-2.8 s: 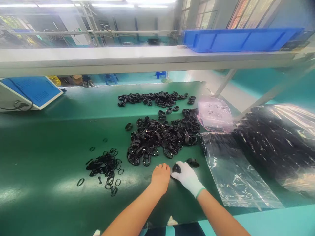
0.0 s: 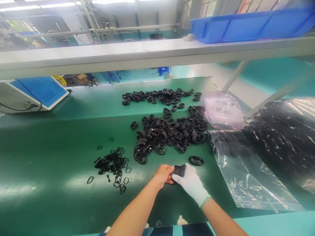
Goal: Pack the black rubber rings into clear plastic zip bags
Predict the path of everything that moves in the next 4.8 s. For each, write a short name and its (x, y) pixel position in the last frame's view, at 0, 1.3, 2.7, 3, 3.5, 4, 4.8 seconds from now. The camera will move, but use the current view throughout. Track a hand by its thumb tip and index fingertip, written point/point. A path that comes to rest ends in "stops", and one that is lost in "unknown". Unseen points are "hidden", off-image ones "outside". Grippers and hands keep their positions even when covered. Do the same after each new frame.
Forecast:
stack of black rubber rings: (179, 172) (175, 173) (175, 177) (175, 173) (215, 188) hidden hidden
clear plastic zip bag: (245, 170) (245, 170) (245, 170) (245, 170) (245, 170) (258, 163) (259, 157)
left hand: (172, 165)/(171, 172) (169, 174)/(167, 178) (170, 193)/(168, 173) (166, 186)/(168, 172) (197, 182)/(192, 168) (253, 186)/(252, 187) (263, 187)/(267, 186)

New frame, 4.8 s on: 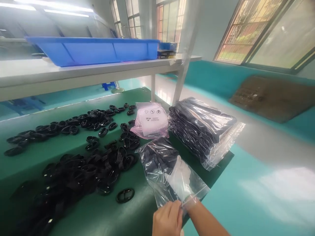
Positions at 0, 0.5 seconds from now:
left hand: (177, 209)/(181, 204) (165, 171)/(172, 166)

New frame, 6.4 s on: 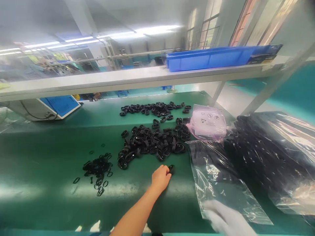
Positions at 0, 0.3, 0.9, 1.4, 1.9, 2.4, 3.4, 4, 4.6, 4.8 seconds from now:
stack of black rubber rings: (170, 169) (167, 173) (164, 175) (162, 175) (162, 176) stops
left hand: (169, 174)/(170, 174) (162, 170)/(164, 175) (155, 160)/(161, 158) (160, 174)/(158, 176) (157, 166)/(158, 171) (145, 172)/(148, 168) (155, 184)/(155, 185) (156, 186)/(158, 166) (151, 183)/(153, 166) (127, 173)/(133, 168)
right hand: (202, 203)/(195, 197) (164, 178)/(168, 166) (162, 171)/(162, 170) (162, 173)/(164, 169) (161, 177)/(163, 171) (162, 177)/(163, 173) (159, 175)/(163, 172) (161, 174)/(164, 172) (159, 177)/(163, 174) (159, 177)/(163, 175)

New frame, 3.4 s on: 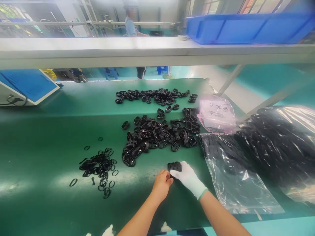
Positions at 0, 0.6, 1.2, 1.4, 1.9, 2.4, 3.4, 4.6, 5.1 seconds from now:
stack of black rubber rings: (175, 169) (174, 171) (175, 171) (174, 171) (172, 171) (172, 170) (170, 170) stops
left hand: (171, 180)/(170, 181) (172, 183)/(172, 161) (167, 180)/(167, 162) (138, 171)/(143, 165) (164, 170)/(163, 172) (168, 168)/(167, 171) (161, 178)/(161, 181) (165, 186)/(163, 163) (164, 184)/(163, 163)

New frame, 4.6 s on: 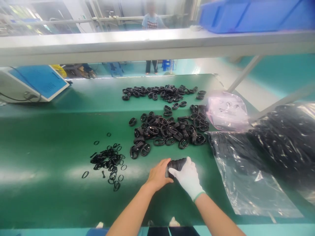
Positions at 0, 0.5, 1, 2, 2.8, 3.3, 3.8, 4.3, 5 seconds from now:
stack of black rubber rings: (177, 167) (176, 166) (175, 164) (176, 163) outside (256, 205) (244, 177) (237, 169) (236, 175)
clear plastic zip bag: (246, 174) (246, 174) (246, 174) (246, 174) (246, 174) (258, 167) (253, 166) (253, 172) (246, 168)
left hand: (173, 182)/(171, 159) (172, 179)/(170, 159) (168, 177)/(171, 160) (167, 174)/(172, 161) (247, 208)/(248, 197) (250, 195)/(252, 194) (252, 198)/(254, 203) (239, 194)/(245, 197) (232, 198)/(231, 199)
right hand: (173, 168)/(189, 157) (173, 166)/(188, 158) (170, 169)/(189, 157) (171, 166)/(188, 157) outside/(280, 230) (263, 220)/(254, 181) (243, 184)/(248, 163) (228, 171)/(246, 164) (232, 178)/(249, 166)

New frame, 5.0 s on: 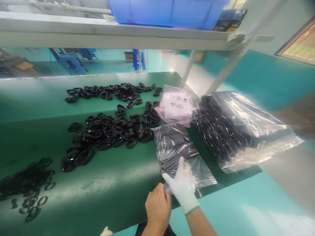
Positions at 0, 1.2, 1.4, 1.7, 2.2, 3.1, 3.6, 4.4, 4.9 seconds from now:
stack of black rubber rings: (172, 168) (173, 164) (171, 163) (171, 160) (169, 168) (169, 160) (168, 156) stops
left hand: (165, 192)/(166, 193) (179, 150)/(179, 149) (178, 151)/(177, 151) (174, 154)/(175, 151) (162, 189)/(165, 193) (161, 193)/(165, 193) (161, 192)/(165, 191) (159, 191)/(164, 196) (155, 161)/(153, 160)
right hand: (168, 172)/(183, 157) (166, 172)/(181, 162) (167, 171)/(177, 161) (177, 168)/(176, 159) (180, 162)/(177, 156) (169, 173)/(164, 174) (163, 169)/(160, 171) (166, 167)/(164, 167) (166, 172)/(163, 159)

